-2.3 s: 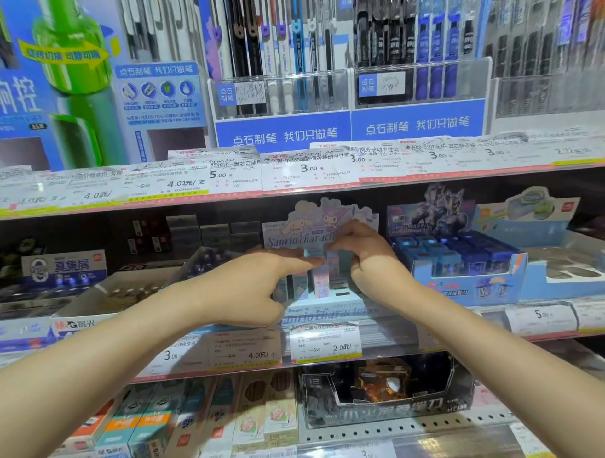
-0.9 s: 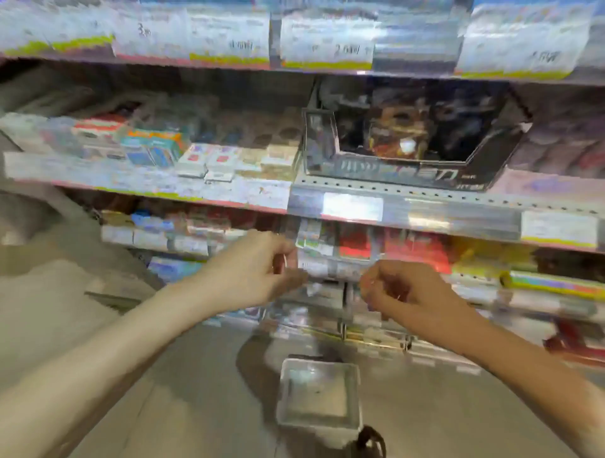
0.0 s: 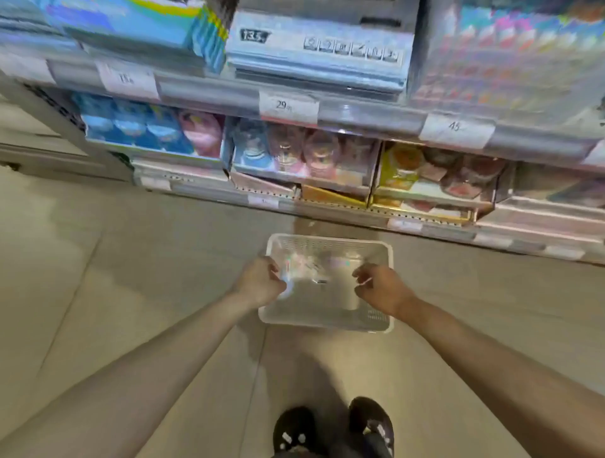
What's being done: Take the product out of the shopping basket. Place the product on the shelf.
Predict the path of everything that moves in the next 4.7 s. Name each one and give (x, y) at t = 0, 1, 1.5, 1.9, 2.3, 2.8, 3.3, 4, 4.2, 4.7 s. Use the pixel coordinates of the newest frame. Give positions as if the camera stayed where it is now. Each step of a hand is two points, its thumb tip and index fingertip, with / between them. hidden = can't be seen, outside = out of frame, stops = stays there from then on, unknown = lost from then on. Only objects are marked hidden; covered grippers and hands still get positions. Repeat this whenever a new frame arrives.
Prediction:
slim blue eraser with pink tip: hidden (313, 267) (315, 266) (317, 269) (318, 272) (320, 277) (327, 264) hidden hidden hidden
slim purple eraser with blue tip: hidden hidden hidden hidden hidden (331, 290) (342, 284) hidden hidden hidden
slim purple eraser with blue tip: hidden (297, 258) (300, 259) (307, 264) (306, 265) (308, 263) (308, 249) hidden hidden hidden
left hand: (279, 284)/(281, 280) (299, 266)/(289, 260) (298, 269)/(291, 262) (311, 268)/(305, 267) (309, 273)/(304, 268) (306, 273)/(308, 274) (306, 262)/(312, 262) unknown
right hand: (357, 288)/(352, 277) (319, 272)/(324, 259) (318, 273)/(321, 263) (319, 276)/(321, 266) (320, 277)/(322, 267) (329, 280)/(327, 267) (340, 260)/(334, 251) unknown

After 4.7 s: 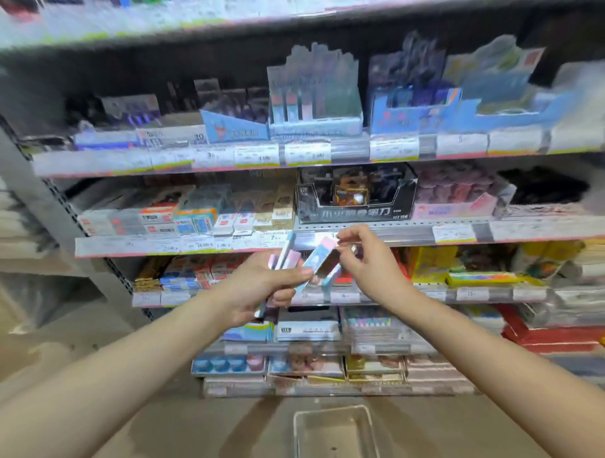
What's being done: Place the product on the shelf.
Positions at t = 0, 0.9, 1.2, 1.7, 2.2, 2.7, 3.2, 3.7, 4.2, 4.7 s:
slim blue eraser with pink tip: (317, 259) (355, 106) (334, 94) (322, 97) (320, 98) (319, 106) (320, 110) hidden hidden hidden
slim purple eraser with blue tip: (334, 273) (385, 127) (360, 115) (342, 116) (342, 117) (344, 119) (340, 115) (336, 111) (326, 106) (324, 83)
slim blue eraser with pink tip: (290, 263) hidden hidden hidden hidden hidden hidden hidden (300, 109) hidden
slim purple eraser with blue tip: (284, 255) (312, 114) (310, 107) (303, 104) (301, 100) (300, 102) (299, 102) (312, 90) (303, 100) (293, 81)
left hand: (314, 275)/(306, 275) (310, 128)/(319, 132) (284, 116)/(292, 115) (288, 109)/(286, 107) (286, 107)/(282, 103) (283, 109)/(279, 105) (285, 111)/(282, 106) (317, 98)/(308, 107) (315, 110)/(301, 125) (285, 94)/(279, 101)
right hand: (341, 248)/(334, 239) (353, 91)/(353, 79) (333, 79)/(334, 74) (321, 82)/(318, 74) (320, 85)/(315, 77) (319, 92)/(314, 90) (332, 90)/(318, 94) (333, 74)/(319, 58) (325, 82)/(311, 88) (324, 88)/(304, 69)

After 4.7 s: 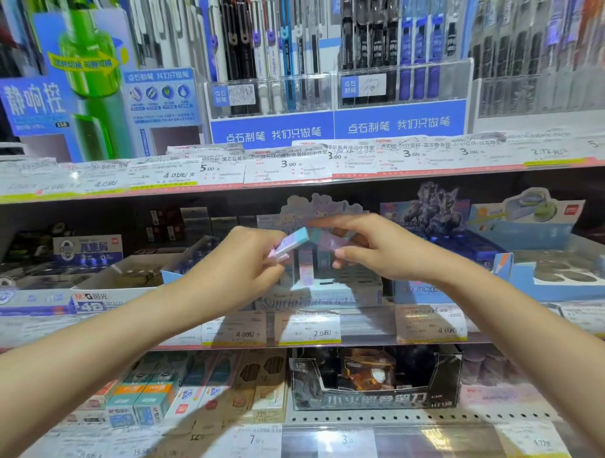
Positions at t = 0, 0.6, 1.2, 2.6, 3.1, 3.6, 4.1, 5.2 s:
slim purple eraser with blue tip: (331, 243) (321, 250) (323, 260) (325, 264) hidden hidden hidden hidden
slim blue eraser with pink tip: hidden hidden hidden (301, 258) (318, 241) (326, 252) (325, 261) hidden
slim purple eraser with blue tip: (288, 244) (289, 269) (290, 267) (274, 258) (281, 244) (299, 267) (293, 267) (315, 279)
slim blue eraser with pink tip: hidden hidden hidden (243, 308) (265, 259) hidden hidden (279, 271)
left hand: (277, 259)/(269, 269) (266, 268)/(301, 250) (269, 268)/(303, 252) (294, 252)/(311, 282) (296, 248)/(294, 273) (277, 263)/(301, 248) (280, 268)/(312, 245) (317, 278)/(306, 294)
right hand: (330, 248)/(303, 224) (320, 245)/(314, 226) (346, 243)/(322, 245) (320, 241)/(317, 242) (321, 232)/(320, 204) (330, 244)/(320, 230) (359, 257)/(323, 251) (323, 261)/(319, 242)

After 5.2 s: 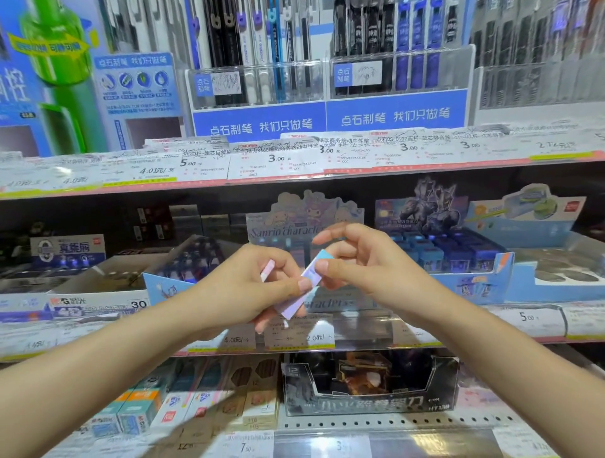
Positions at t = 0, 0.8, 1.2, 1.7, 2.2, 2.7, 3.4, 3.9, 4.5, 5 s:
slim purple eraser with blue tip: (306, 282) (320, 261) (319, 265) stops
slim blue eraser with pink tip: (268, 274) hidden hidden (264, 250) (284, 256) (306, 258) (336, 257) (340, 257) (338, 263) (339, 268)
left hand: (309, 280)/(297, 298) (247, 265)/(300, 240) (249, 262)/(303, 239) (259, 245)/(291, 223) (295, 295)/(302, 254) (304, 273)/(304, 275) (278, 301)/(319, 240) (274, 300)/(315, 241) (277, 297)/(314, 240) (289, 278)/(317, 240)
right hand: (315, 263)/(310, 242) (320, 241)/(308, 232) (313, 255)/(303, 247) (313, 244)/(305, 249) (261, 260)/(274, 250) (299, 236)/(302, 227) (325, 254)/(329, 234) (333, 253)/(338, 232) (360, 258)/(330, 252) (356, 251)/(324, 241)

